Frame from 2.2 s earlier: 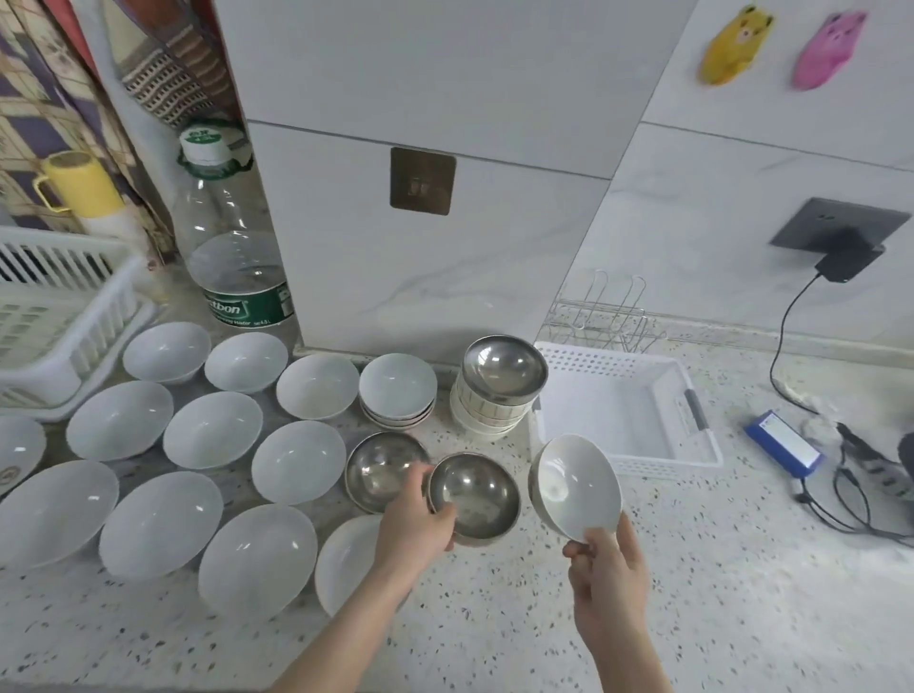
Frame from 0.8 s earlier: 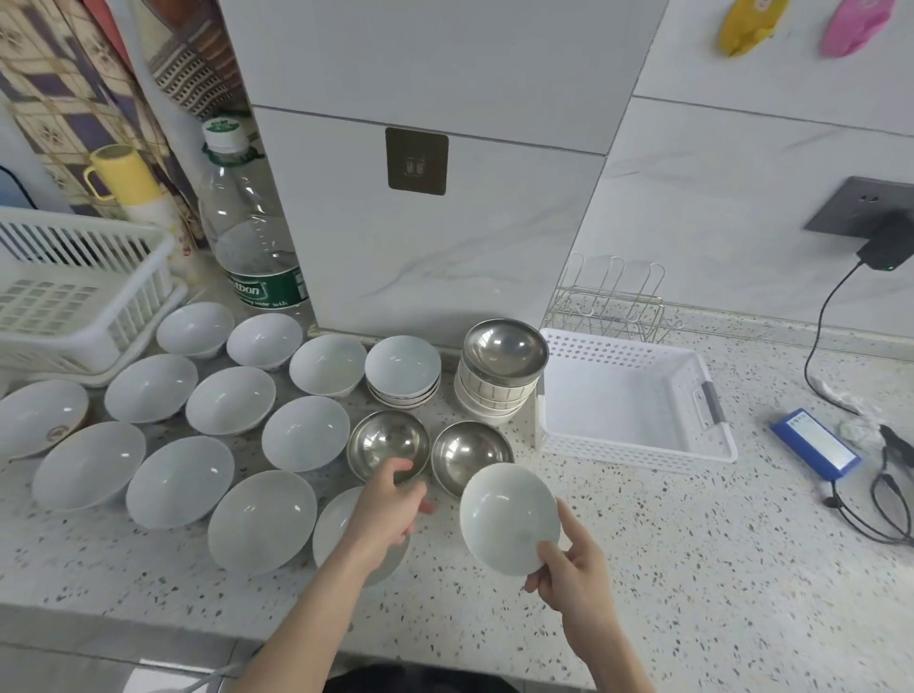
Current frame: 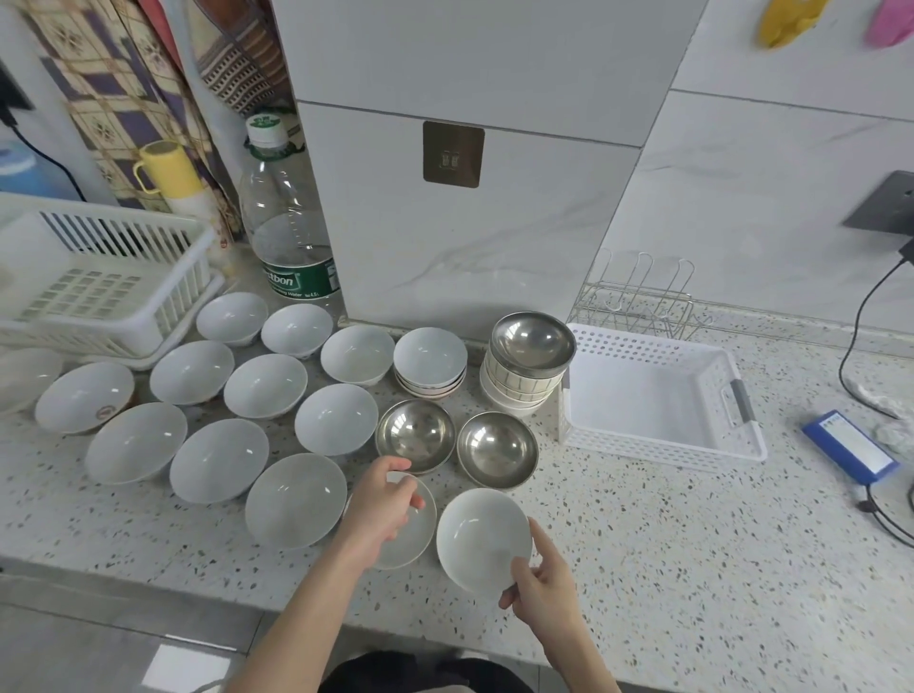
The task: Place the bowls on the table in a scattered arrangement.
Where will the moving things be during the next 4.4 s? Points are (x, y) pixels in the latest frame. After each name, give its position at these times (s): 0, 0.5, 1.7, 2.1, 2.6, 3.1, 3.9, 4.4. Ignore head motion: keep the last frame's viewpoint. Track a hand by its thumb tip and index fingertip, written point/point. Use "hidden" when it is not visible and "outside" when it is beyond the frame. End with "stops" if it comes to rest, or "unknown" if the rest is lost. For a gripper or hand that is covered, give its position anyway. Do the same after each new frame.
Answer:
white bowl with red pattern: (430, 357) (430, 357) (432, 356) (409, 346) (364, 334) (339, 338) (479, 402) (515, 443)
small white ceramic bowl: hidden hidden hidden (440, 370) (433, 363) (429, 357) (593, 461) (589, 478)
left hand: (405, 481)/(408, 460) (419, 463)/(417, 451) (404, 367)/(415, 342) (377, 366)/(385, 334) (349, 365)/(351, 345) (328, 374)/(326, 355) (468, 444)/(469, 408) (500, 482)/(498, 435)
right hand: (519, 566)/(518, 515) (531, 519)/(539, 499) (478, 429)/(474, 417) (463, 398)/(455, 395) (448, 386)/(458, 383) (459, 375)/(464, 361) (634, 493)/(620, 449) (628, 509)/(608, 472)

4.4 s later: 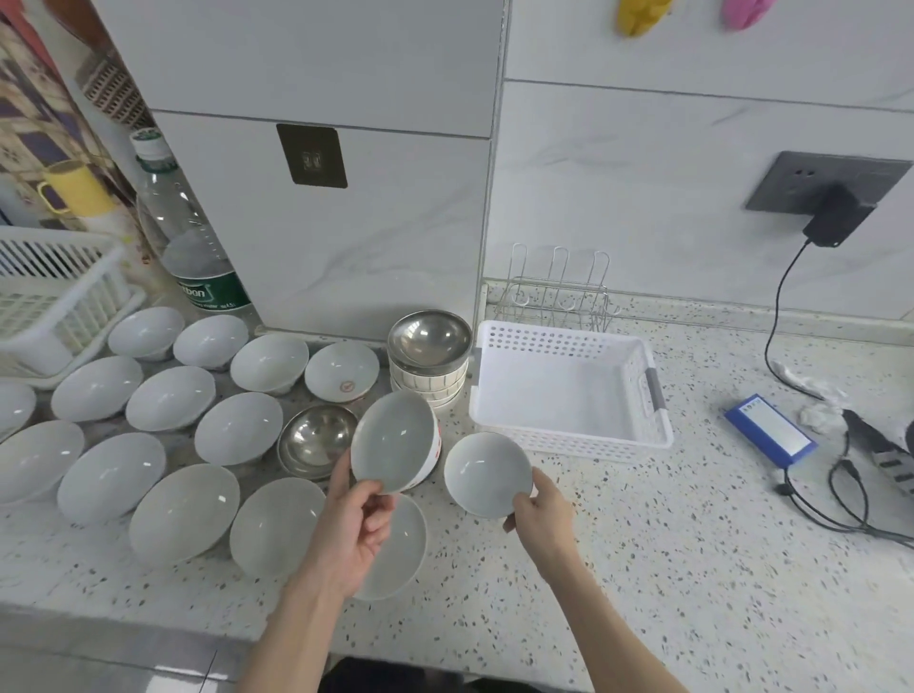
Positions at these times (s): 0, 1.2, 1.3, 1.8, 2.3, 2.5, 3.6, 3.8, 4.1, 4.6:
white bowl with red pattern: (396, 442) (466, 541) (478, 552) (480, 572) (473, 568) stops
stainless steel bowl: (428, 342) (428, 342) (428, 342) (428, 342) (428, 342) (428, 342) (427, 342) (420, 341) (357, 330) (303, 378)
cream bowl with grid pattern: (428, 380) (428, 380) (428, 380) (428, 380) (428, 380) (428, 380) (428, 380) (428, 380) (428, 380) (436, 355)
left hand: (383, 483)/(381, 435) (426, 572)/(428, 507) (437, 581)/(440, 517) (465, 593)/(430, 529) (455, 595)/(418, 530) (450, 591)/(412, 527) (403, 336)/(399, 337) (396, 334)/(395, 316) (330, 334)/(331, 319) (279, 384)/(282, 375)
right hand: (525, 504)/(510, 468) (522, 523)/(509, 527) (516, 549)/(508, 542) (523, 587)/(512, 566) (507, 577)/(503, 562) (512, 559)/(506, 560) (482, 433)/(471, 431) (480, 411)/(470, 411) (446, 362)/(469, 366) (456, 371)/(456, 358)

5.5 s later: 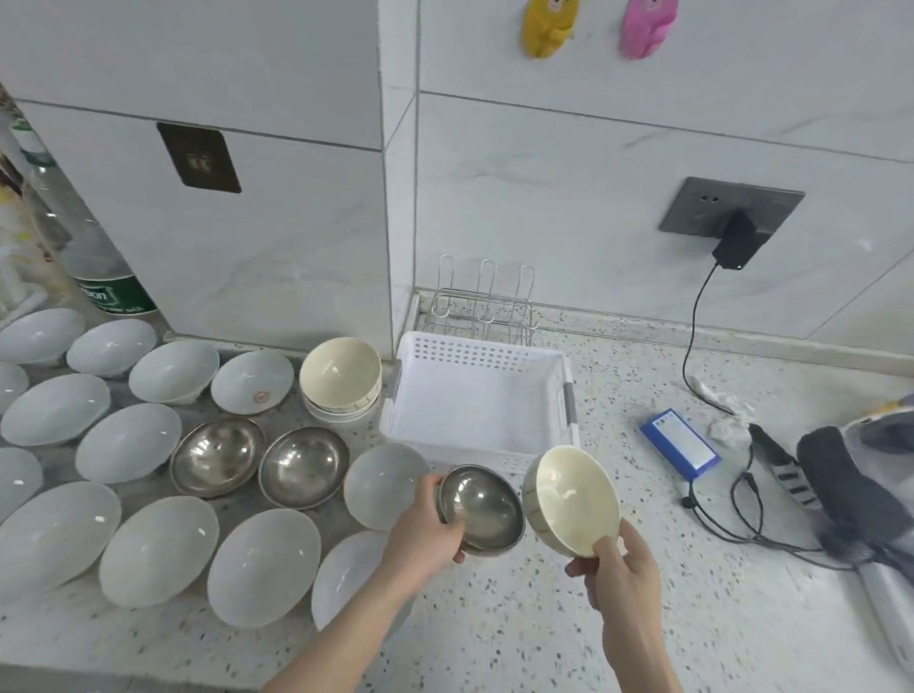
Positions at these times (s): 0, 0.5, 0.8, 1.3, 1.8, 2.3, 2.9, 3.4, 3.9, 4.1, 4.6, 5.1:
cream bowl with grid pattern: (573, 500) (569, 521) (545, 546) (482, 615) (473, 606) (467, 590) stops
cream bowl with grid pattern: (340, 374) (340, 374) (340, 374) (340, 374) (340, 374) (340, 374) (346, 374) (352, 377) (268, 357) (230, 357) (195, 379) (254, 385)
off-white ceramic bowl: (340, 409) (340, 409) (340, 409) (340, 409) (340, 409) (340, 409) (340, 409) (340, 409) (340, 409) (345, 381) (341, 381) (435, 390)
left hand: (460, 515)/(452, 481) (467, 515)/(447, 472) (465, 515)/(440, 462) (393, 532)/(405, 509) (370, 523)/(374, 497) (350, 496)/(353, 483) (316, 391)/(300, 360) (315, 380)/(317, 353) (232, 376)/(240, 337) (194, 379)/(199, 341) (160, 406)/(163, 365) (224, 414)/(222, 368)
right hand: (601, 543)/(588, 514) (603, 559)/(596, 519) (586, 580)/(573, 531) (535, 624)/(501, 573) (525, 618)/(492, 567) (502, 583)/(518, 545) (420, 490)/(424, 469) (387, 467)/(400, 448) (357, 418)/(370, 411) (354, 396)/(375, 406) (356, 405)/(379, 390) (448, 434)/(469, 402)

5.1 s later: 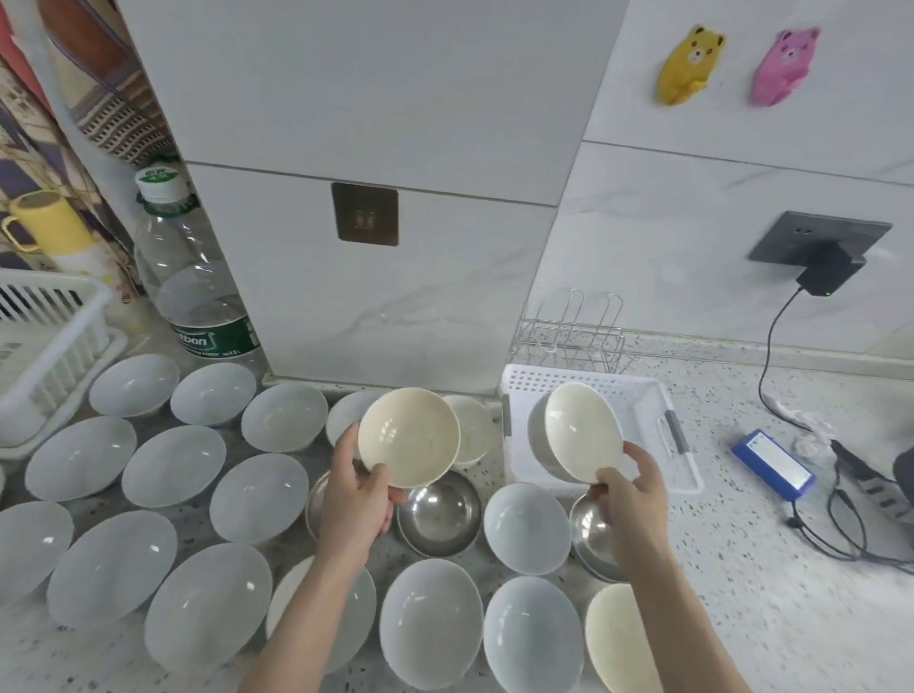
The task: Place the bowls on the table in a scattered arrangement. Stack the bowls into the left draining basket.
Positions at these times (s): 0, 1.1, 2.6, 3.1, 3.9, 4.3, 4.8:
cream bowl with grid pattern: (408, 437) (629, 547) (762, 659) (760, 658) (795, 689) hidden hidden
off-white ceramic bowl: (578, 432) (697, 538) (694, 534) (694, 534) (694, 534) (694, 534) hidden
left hand: (378, 468)/(370, 421) (574, 571)/(571, 518) outside/(690, 593) outside/(693, 597) (522, 610)/(519, 587) outside outside
right hand: (603, 477)/(615, 443) (739, 585)/(741, 544) (781, 667)/(765, 653) (775, 660)/(758, 647) (635, 582)/(632, 589) (322, 638)/(327, 617) outside

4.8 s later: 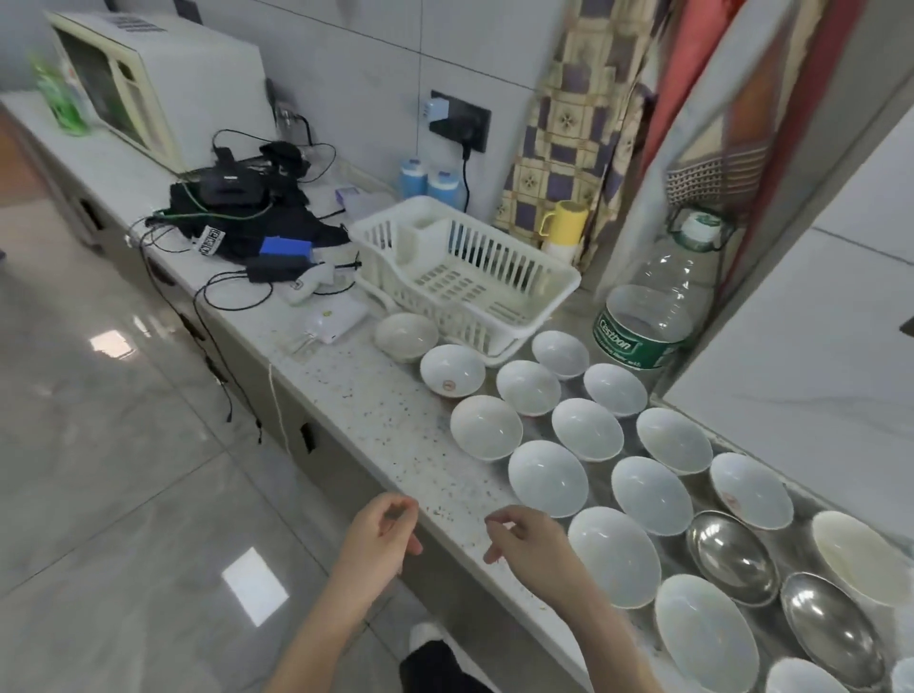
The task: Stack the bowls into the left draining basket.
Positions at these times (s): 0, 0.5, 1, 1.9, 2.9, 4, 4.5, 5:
small beige bowl: (406, 336) (406, 336) (406, 336) (405, 341) (424, 231) (451, 269) (447, 260) (432, 265)
white bowl with red emblem: (453, 370) (453, 370) (453, 370) (453, 372) (493, 238) (490, 255) (475, 244) (454, 248)
left hand: (413, 507)/(422, 508) (375, 386)/(377, 385) (379, 340)/(366, 336) (377, 349)/(387, 345) (393, 226)/(404, 225) (428, 270)/(439, 276) (436, 260)/(436, 273) (428, 239)/(432, 259)
right hand: (492, 524)/(481, 526) (412, 390)/(398, 402) (430, 381)/(418, 388) (427, 388)/(434, 398) (478, 265)/(473, 260) (492, 271)/(484, 272) (479, 258)/(471, 259) (465, 261)/(449, 265)

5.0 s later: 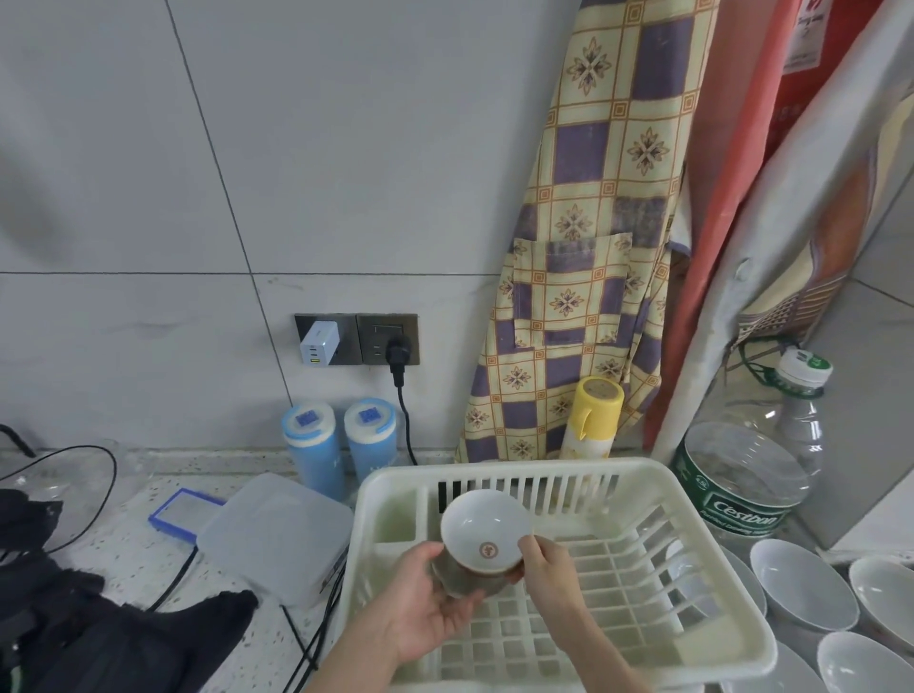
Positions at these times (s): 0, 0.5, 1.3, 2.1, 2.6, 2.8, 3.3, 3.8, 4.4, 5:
white bowl with red emblem: (487, 532) (477, 547) (476, 543) (473, 539) (473, 539) (473, 539) (473, 539) (473, 539) (473, 539) hidden
white ceramic bowl: outside outside outside outside outside outside outside outside outside (526, 648)
white ceramic bowl: outside outside outside outside outside outside outside outside outside (789, 627)
left hand: (447, 548)/(471, 575) (435, 556)/(464, 580) (434, 556)/(458, 570) (428, 555)/(446, 577) (516, 628)/(540, 633) outside outside outside outside outside/(483, 677)
right hand: (524, 544)/(510, 570) (520, 544)/(507, 579) (503, 545)/(496, 563) (512, 555)/(522, 544) (658, 648)/(667, 599) outside/(738, 683) outside outside outside (825, 686)/(806, 682)

